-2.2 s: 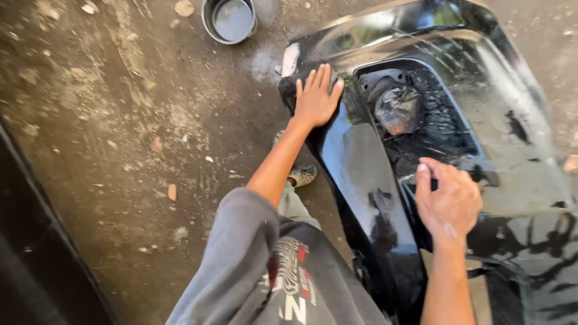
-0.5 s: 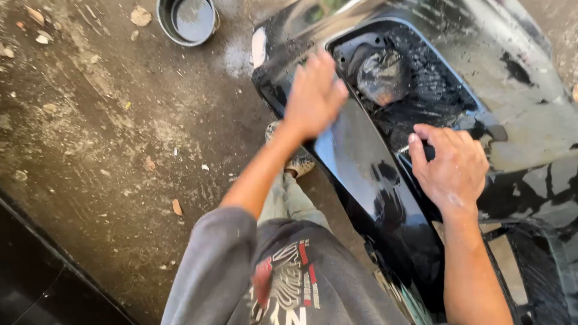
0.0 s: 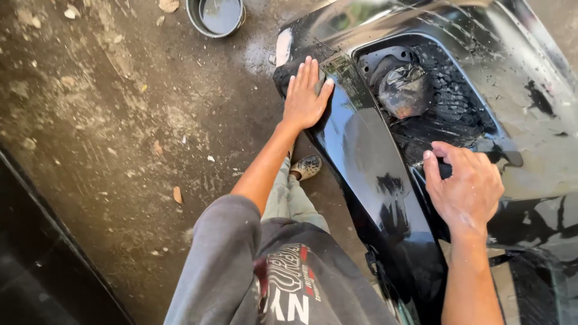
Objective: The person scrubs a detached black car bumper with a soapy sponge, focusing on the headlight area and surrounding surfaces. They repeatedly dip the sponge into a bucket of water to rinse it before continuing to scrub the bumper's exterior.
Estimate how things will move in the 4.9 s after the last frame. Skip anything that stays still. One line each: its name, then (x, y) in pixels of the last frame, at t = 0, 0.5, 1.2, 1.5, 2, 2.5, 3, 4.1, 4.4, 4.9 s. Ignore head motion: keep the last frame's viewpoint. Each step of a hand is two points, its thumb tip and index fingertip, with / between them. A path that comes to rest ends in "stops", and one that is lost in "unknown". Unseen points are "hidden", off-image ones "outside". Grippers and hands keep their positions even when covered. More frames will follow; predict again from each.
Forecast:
thin grey sanding sponge: (312, 81) (298, 99) (299, 91) (344, 138) (344, 105) (327, 80) (277, 88) (330, 127) (333, 126) (354, 150)
left hand: (339, 90)/(320, 65) (320, 96)/(296, 75) (332, 99)/(313, 71) (367, 143)/(344, 100) (369, 119)/(348, 82) (359, 87)/(337, 54) (301, 90)/(283, 75) (358, 138)/(342, 102) (362, 139)/(343, 103) (386, 173)/(365, 127)

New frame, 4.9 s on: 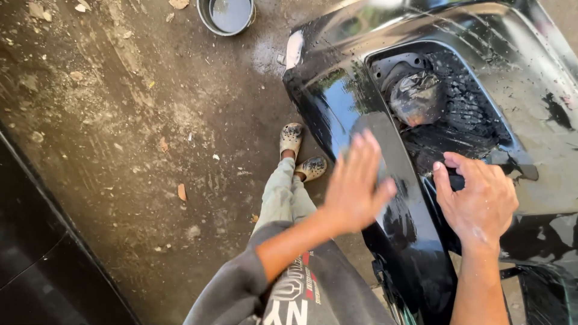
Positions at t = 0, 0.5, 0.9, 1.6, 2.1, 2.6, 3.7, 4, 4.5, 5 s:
thin grey sanding sponge: (361, 161) (349, 167) (378, 189) (306, 107) (281, 98) (299, 96) (372, 143) (344, 76) (344, 94) (335, 128)
left hand: (393, 184)/(372, 138) (377, 183)/(360, 143) (394, 214)/(380, 166) (327, 119)/(312, 89) (306, 108)/(291, 89) (327, 117)/(313, 89) (400, 161)/(382, 118) (371, 88)/(351, 62) (373, 107)/(354, 78) (361, 139)/(343, 108)

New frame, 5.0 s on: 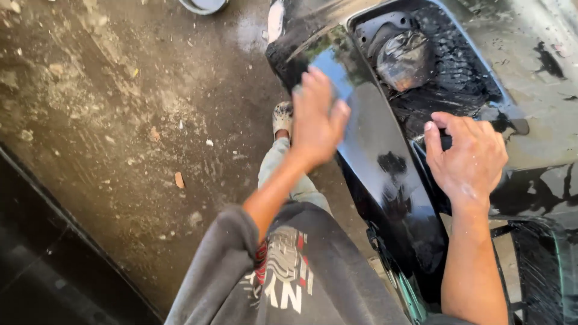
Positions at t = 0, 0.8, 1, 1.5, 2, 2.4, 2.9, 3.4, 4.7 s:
thin grey sanding sponge: (314, 95) (279, 63) (359, 151) (407, 175) (397, 178) (412, 229) (398, 204) (353, 136) outside
left hand: (344, 103)/(320, 71) (303, 81)/(284, 55) (382, 174)/(368, 129) (411, 190)/(413, 144) (403, 208)/(407, 161) (420, 258)/(432, 219) (400, 232)/(407, 190) (369, 163)/(372, 121) outside
right hand: (433, 127)/(437, 125) (431, 128)/(438, 126) (430, 126)/(437, 123) (435, 128)/(438, 125) (439, 131)/(440, 130) (442, 140)/(441, 139) (436, 147)/(434, 146) (408, 183)/(432, 160) outside/(217, 1)

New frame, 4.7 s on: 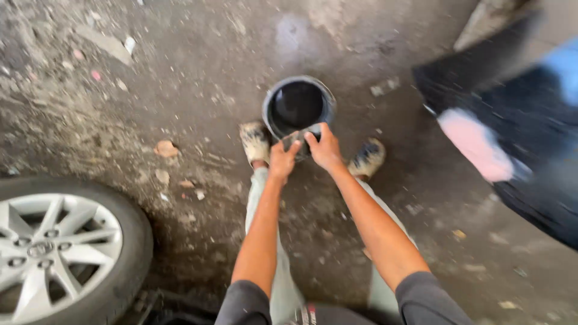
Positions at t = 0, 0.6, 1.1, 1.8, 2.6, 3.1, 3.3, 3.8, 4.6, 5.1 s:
thin grey sanding sponge: (300, 142) (308, 119) (318, 171) outside outside outside outside outside outside outside
left hand: (298, 140)/(297, 138) (295, 120)/(298, 125) (302, 137)/(308, 142) outside outside outside outside outside outside outside
right hand: (306, 133)/(314, 128) (305, 115)/(313, 110) (346, 195)/(351, 190) outside outside outside outside unknown

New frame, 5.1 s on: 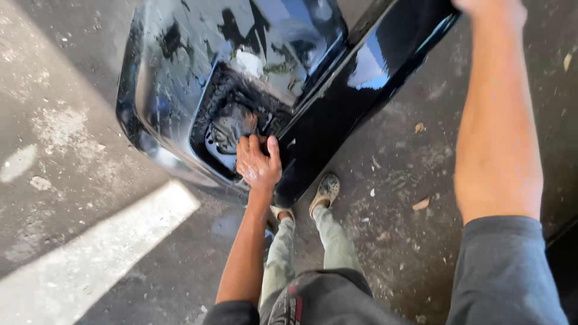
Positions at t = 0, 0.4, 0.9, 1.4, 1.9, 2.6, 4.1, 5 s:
thin grey sanding sponge: (384, 28) (378, 25) hidden hidden hidden outside (320, 161) (283, 192)
left hand: (273, 138)/(263, 145) (268, 139)/(260, 146) (263, 144)/(256, 150) (265, 144)/(257, 150) (259, 151)/(254, 156) (254, 157)/(251, 165) (258, 160)/(252, 168) (249, 162)/(245, 170)

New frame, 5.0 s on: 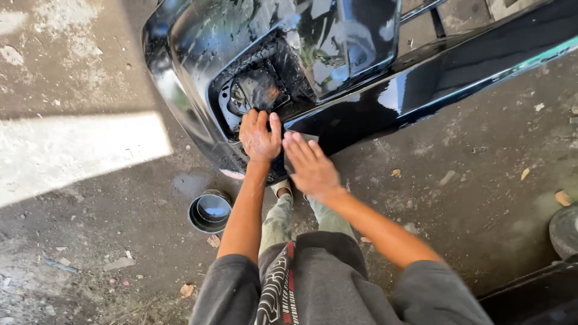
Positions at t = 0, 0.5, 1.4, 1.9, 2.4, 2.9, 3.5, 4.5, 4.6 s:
thin grey sanding sponge: (302, 149) (306, 144) (402, 68) (472, 18) outside outside (479, 21) (428, 40) (469, 16)
left hand: (276, 113)/(268, 122) (271, 112)/(265, 121) (265, 112)/(259, 123) (261, 114)/(255, 125) (262, 108)/(257, 117) (259, 110)/(259, 118) (257, 107)/(256, 117) (254, 109)/(252, 119) (253, 111)/(253, 120)
right hand: (298, 163)/(299, 132) (299, 164)/(300, 132) (339, 89)/(386, 50) (421, 35)/outside (498, 17)/outside outside (458, 31)/outside (417, 57)/(442, 7) (433, 57)/(451, 5)

